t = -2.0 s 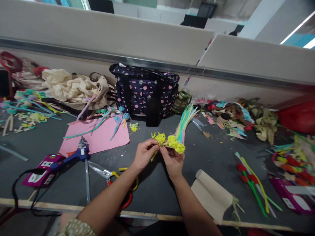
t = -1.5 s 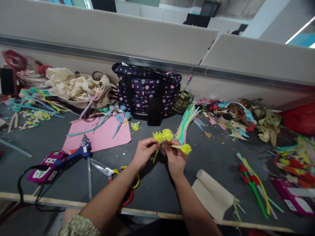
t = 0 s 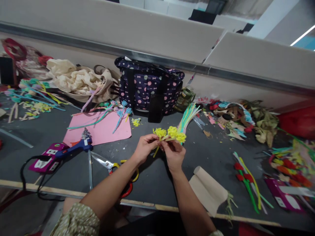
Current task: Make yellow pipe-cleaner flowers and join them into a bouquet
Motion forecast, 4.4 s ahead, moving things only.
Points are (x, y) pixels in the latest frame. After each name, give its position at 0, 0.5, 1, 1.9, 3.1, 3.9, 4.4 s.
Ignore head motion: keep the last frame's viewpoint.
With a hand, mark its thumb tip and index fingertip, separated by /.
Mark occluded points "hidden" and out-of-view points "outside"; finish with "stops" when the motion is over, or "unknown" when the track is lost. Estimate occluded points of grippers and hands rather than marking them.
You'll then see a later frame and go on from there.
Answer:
bunch of yellow pipe-cleaner flowers: (166, 137) (166, 136) (168, 135) (165, 134) (166, 135) (162, 133) (154, 130)
left hand: (163, 142)/(160, 142) (163, 142)/(161, 142) (165, 145)/(163, 144) (164, 143)/(162, 142) (165, 144)/(163, 145) (161, 141)/(160, 142) (154, 136)/(152, 137)

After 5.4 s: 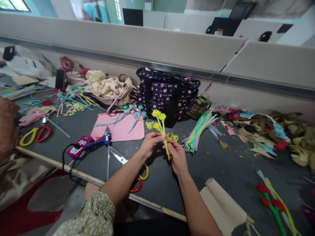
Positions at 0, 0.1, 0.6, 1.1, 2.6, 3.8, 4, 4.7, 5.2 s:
bunch of yellow pipe-cleaner flowers: (161, 128) (162, 129) (163, 128) (173, 136) (176, 139) (161, 129) (163, 128) (162, 124) (160, 124)
left hand: (165, 137)/(162, 137) (165, 138)/(162, 137) (167, 139)/(164, 138) (169, 140)/(167, 141) (172, 145)/(170, 146) (161, 134)/(160, 134) (164, 136)/(161, 137) (163, 136)/(162, 134) (163, 135)/(161, 133)
right hand: (167, 144)/(165, 140) (167, 144)/(166, 141) (166, 144)/(165, 145) (174, 144)/(174, 141) (175, 144)/(176, 143) (170, 145)/(169, 142) (172, 145)/(171, 142) (162, 143)/(164, 145) (162, 142)/(163, 145)

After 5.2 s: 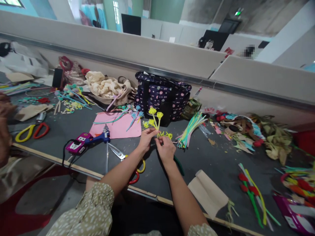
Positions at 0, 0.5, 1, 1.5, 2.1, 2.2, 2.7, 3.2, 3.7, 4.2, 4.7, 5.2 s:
bunch of yellow pipe-cleaner flowers: (156, 122) (157, 122) (163, 127) (167, 131) (166, 130) (167, 131) (167, 134) (171, 133) (170, 133) (168, 131) stops
left hand: (158, 132)/(157, 131) (159, 132)/(157, 130) (163, 135)/(161, 135) (165, 139)/(163, 138) (165, 138)/(162, 138) (165, 138)/(162, 138) (165, 139)/(163, 139) (167, 140)/(165, 139) (166, 141)/(165, 141) stops
right hand: (158, 138)/(158, 141) (158, 140)/(157, 143) (165, 136)/(164, 135) (168, 136)/(167, 137) (166, 136)/(166, 137) (166, 136)/(166, 137) (165, 137)/(165, 140) (167, 138)/(166, 140) (167, 137)/(167, 140) (167, 136)/(168, 137) stops

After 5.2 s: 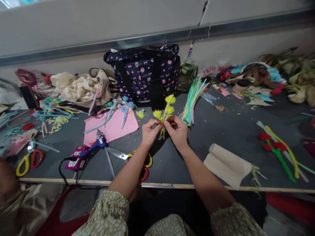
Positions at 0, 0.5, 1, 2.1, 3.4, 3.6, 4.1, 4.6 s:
bunch of yellow pipe-cleaner flowers: (165, 114) (152, 113) (156, 112) (162, 115) (165, 116) (166, 116) (162, 116) (159, 114)
left hand: (164, 125)/(162, 126) (158, 122)/(155, 122) (160, 122)/(159, 123) (162, 124)/(161, 127) (165, 126)/(163, 129) (165, 126)/(163, 129) (163, 125)/(161, 128) (160, 124)/(158, 127)
right hand: (165, 122)/(166, 122) (161, 124)/(162, 123) (159, 124)/(162, 124) (164, 122)/(164, 122) (163, 123)/(165, 124) (163, 123)/(166, 125) (163, 124)/(165, 121) (166, 120)/(165, 121)

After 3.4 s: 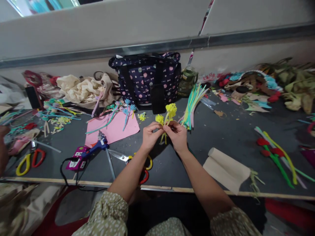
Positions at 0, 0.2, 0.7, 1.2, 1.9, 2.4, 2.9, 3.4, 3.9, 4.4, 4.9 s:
bunch of yellow pipe-cleaner flowers: (166, 119) (167, 119) (163, 119) (161, 117) (162, 117) (163, 119) (162, 118) (161, 118) stops
single yellow pipe cleaner: hidden hidden hidden hidden hidden hidden hidden (201, 90) (199, 89) (201, 90) (207, 84)
left hand: (166, 129)/(164, 132) (165, 129)/(164, 132) (164, 129)/(162, 130) (161, 127)/(159, 130) (160, 126)/(159, 129) (162, 127)/(159, 131) (162, 127)/(159, 130) stops
right hand: (164, 127)/(166, 128) (164, 126)/(167, 129) (164, 127)/(166, 125) (167, 124)/(166, 124) (191, 112)/(190, 113) (197, 100)/(197, 101) unknown

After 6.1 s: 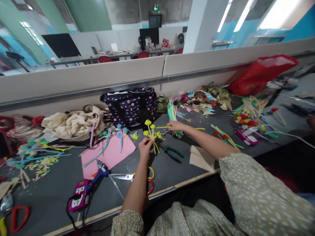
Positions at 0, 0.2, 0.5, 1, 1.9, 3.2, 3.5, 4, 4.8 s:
single yellow pipe cleaner: (179, 128) (182, 127) (188, 125) (183, 122) (188, 138) (172, 138) (174, 137) stops
right hand: (168, 128)/(168, 128) (167, 127)/(168, 126) (172, 126)/(173, 126) (171, 123)/(172, 126) (182, 141)/(182, 142) (168, 139)/(161, 137) (166, 140)/(161, 137) stops

